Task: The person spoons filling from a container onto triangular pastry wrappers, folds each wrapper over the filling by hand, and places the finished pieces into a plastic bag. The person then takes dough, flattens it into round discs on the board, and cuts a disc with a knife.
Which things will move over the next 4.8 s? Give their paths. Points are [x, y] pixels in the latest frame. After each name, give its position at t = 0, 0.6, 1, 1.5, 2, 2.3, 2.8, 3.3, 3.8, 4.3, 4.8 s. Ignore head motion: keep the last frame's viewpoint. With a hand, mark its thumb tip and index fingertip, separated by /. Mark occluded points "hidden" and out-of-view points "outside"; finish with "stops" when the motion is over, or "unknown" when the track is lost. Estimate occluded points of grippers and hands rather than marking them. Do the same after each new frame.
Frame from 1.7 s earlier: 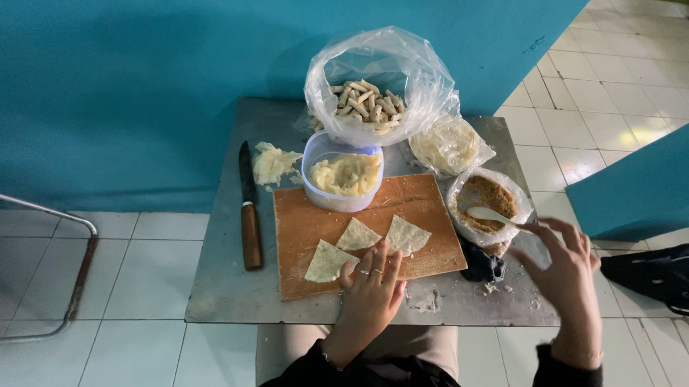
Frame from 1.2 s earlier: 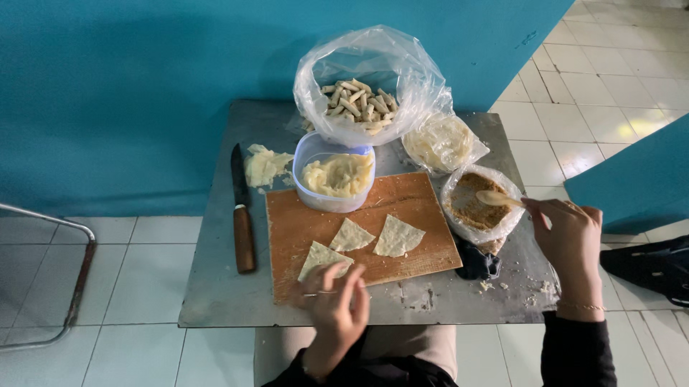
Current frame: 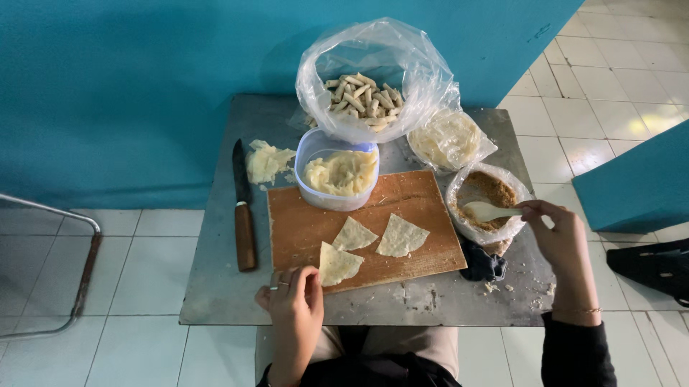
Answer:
white plastic spoon: [496, 213] [361, 249] [350, 261] [355, 266] [353, 267] [460, 207] [489, 196] stops
left hand: [316, 275]/[315, 272] [315, 284]/[303, 259] [320, 286]/[306, 262] [323, 290]/[309, 267] [322, 288]/[311, 266] [326, 289]/[321, 274] [327, 290]/[323, 276] [334, 293]/[327, 274] [342, 291]/[336, 268] stops
right hand: [525, 211]/[522, 202] [384, 240]/[378, 238] [384, 261]/[371, 253] [393, 272]/[378, 266] [397, 272]/[377, 267] [502, 228]/[494, 226] [400, 278]/[401, 263] [359, 283]/[368, 262] [351, 276]/[346, 262] [352, 276]/[349, 262] [355, 284]/[348, 273]

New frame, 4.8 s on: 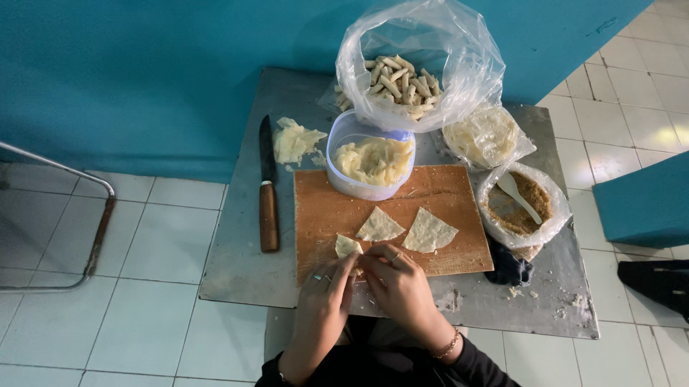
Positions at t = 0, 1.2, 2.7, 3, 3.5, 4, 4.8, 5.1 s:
triangular pastry wrapper: [349, 252] [346, 248] [345, 248] [342, 241] [343, 241] [339, 240] [333, 232] [334, 230]
left hand: [350, 278]/[354, 251] [343, 253]/[344, 250] [343, 249]/[334, 244] [341, 257]/[341, 245] [339, 257]/[343, 250] [340, 252]/[336, 246] [330, 236]/[327, 232] [322, 240]/[324, 230]
right hand: [367, 272]/[361, 261] [354, 256]/[356, 247] [349, 247]/[346, 242] [361, 257]/[351, 250] [363, 258]/[349, 246] [360, 253]/[345, 236] [349, 239]/[334, 226] [356, 237]/[332, 225]

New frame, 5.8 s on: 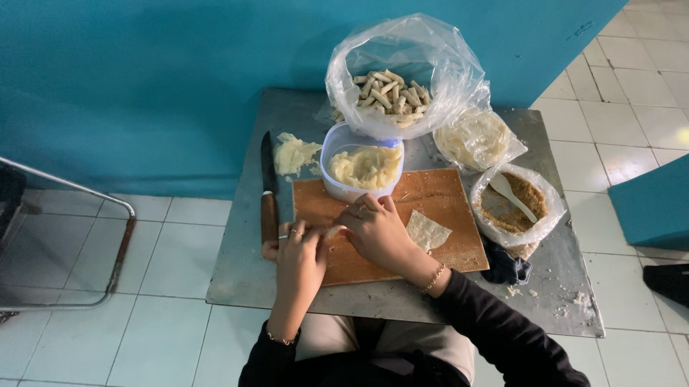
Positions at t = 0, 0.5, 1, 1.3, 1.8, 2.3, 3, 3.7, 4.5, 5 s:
white plastic spoon: [511, 197] [511, 197] [511, 196] [511, 197] [521, 195] [544, 212] [526, 215] [383, 238] [372, 247] [378, 246]
small triangular pastry wrapper: [376, 225] [376, 225] [376, 225] [381, 231] [370, 240] [357, 252] stops
left hand: [326, 238]/[327, 230] [357, 241]/[348, 235] [366, 239]/[365, 236] [369, 239]/[373, 225] [358, 245]/[356, 235] [341, 258]/[342, 250] [340, 259]/[334, 243] [340, 255]/[337, 237] [339, 261]/[334, 241] [344, 261]/[341, 243]
right hand: [344, 234]/[338, 222] [422, 137]/[421, 127] [517, 205]/[521, 200] [515, 211]/[522, 205] [524, 201]/[531, 199] [560, 207]/[561, 209] [539, 213]/[545, 206] [394, 238]/[393, 232] [404, 256]/[384, 245] [410, 258]/[388, 244]

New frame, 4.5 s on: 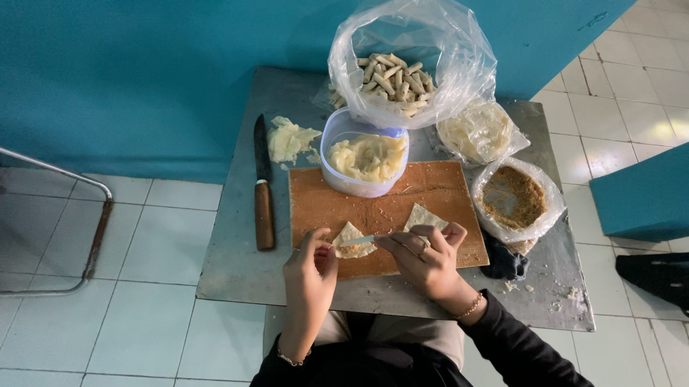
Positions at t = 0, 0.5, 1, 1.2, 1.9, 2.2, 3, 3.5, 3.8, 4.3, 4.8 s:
white plastic spoon: [369, 239] [375, 239] [499, 201] [528, 208] stops
left hand: [332, 250]/[327, 230] [336, 250]/[334, 232] [347, 253]/[346, 235] [348, 256]/[350, 239] [340, 259]/[352, 239] [345, 259]/[353, 240] [342, 266]/[358, 237] [341, 257]/[355, 236] [343, 251]/[351, 230] [339, 249]/[347, 231] [334, 252]/[342, 233]
right hand: [398, 246]/[378, 236] [404, 248]/[383, 235] [515, 213]/[513, 206] [539, 211]/[542, 211] [367, 278]/[363, 264] [371, 267]/[382, 255] [365, 251]/[363, 242] [360, 261]/[359, 248] [359, 255]/[353, 246] [356, 251]/[355, 243] [355, 249]/[353, 238]

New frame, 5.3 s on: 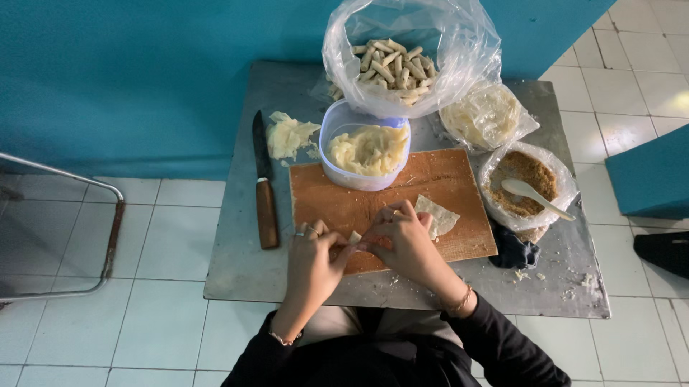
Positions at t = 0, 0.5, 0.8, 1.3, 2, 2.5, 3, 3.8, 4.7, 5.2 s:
small triangular pastry wrapper: [355, 240] [355, 238] [356, 237] [351, 233] [348, 229] [348, 225] [353, 224] [348, 206] [359, 212] [366, 218]
left hand: [353, 248]/[342, 247] [350, 246]/[352, 240] [354, 252]/[355, 238] [351, 246]/[349, 235] [350, 235]/[345, 231] [341, 234]/[347, 222] [351, 233]/[346, 220] [347, 213]/[345, 200] [357, 217]/[353, 203] [363, 224]/[359, 212]
right hand: [360, 252]/[364, 243] [366, 250]/[362, 243] [365, 251]/[366, 243] [364, 246]/[357, 235] [371, 241]/[353, 227] [369, 232]/[349, 216] [365, 225]/[361, 216] [382, 169]/[367, 150] [410, 220]/[405, 189] [413, 236]/[410, 207]

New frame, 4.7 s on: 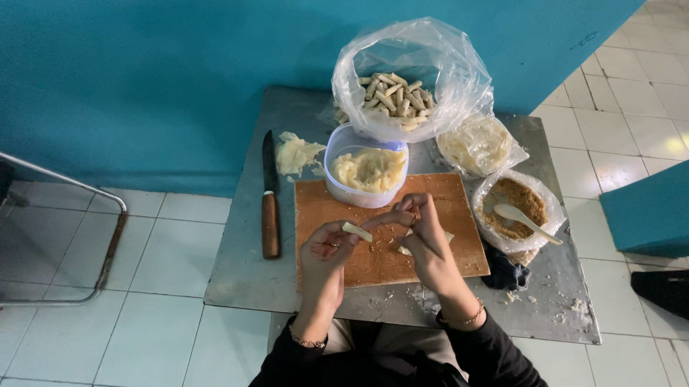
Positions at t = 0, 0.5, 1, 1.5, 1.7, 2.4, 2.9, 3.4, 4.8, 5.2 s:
small triangular pastry wrapper: [357, 232] [364, 238] [367, 243] [369, 244] [367, 244] hidden hidden hidden hidden hidden
triangular pastry wrapper: [424, 239] [424, 239] [424, 239] [424, 239] [424, 239] [424, 239] [424, 239] [424, 239] [430, 237] [408, 237]
left hand: [355, 237]/[352, 223] [361, 244]/[358, 232] [363, 249]/[362, 235] [366, 252]/[364, 241] [365, 250]/[363, 239] [387, 252]/[375, 236] [396, 255]/[402, 240] [401, 248]/[383, 238] [400, 244]/[395, 240] [382, 243]/[377, 231]
right hand: [407, 242]/[403, 211] [410, 257]/[407, 228] [403, 258]/[411, 245] [408, 260]/[406, 258] [407, 265]/[405, 262] [424, 175]/[427, 155] [515, 227]/[531, 215] [544, 221]/[540, 216] [534, 214]/[532, 221] [546, 211]/[538, 204]

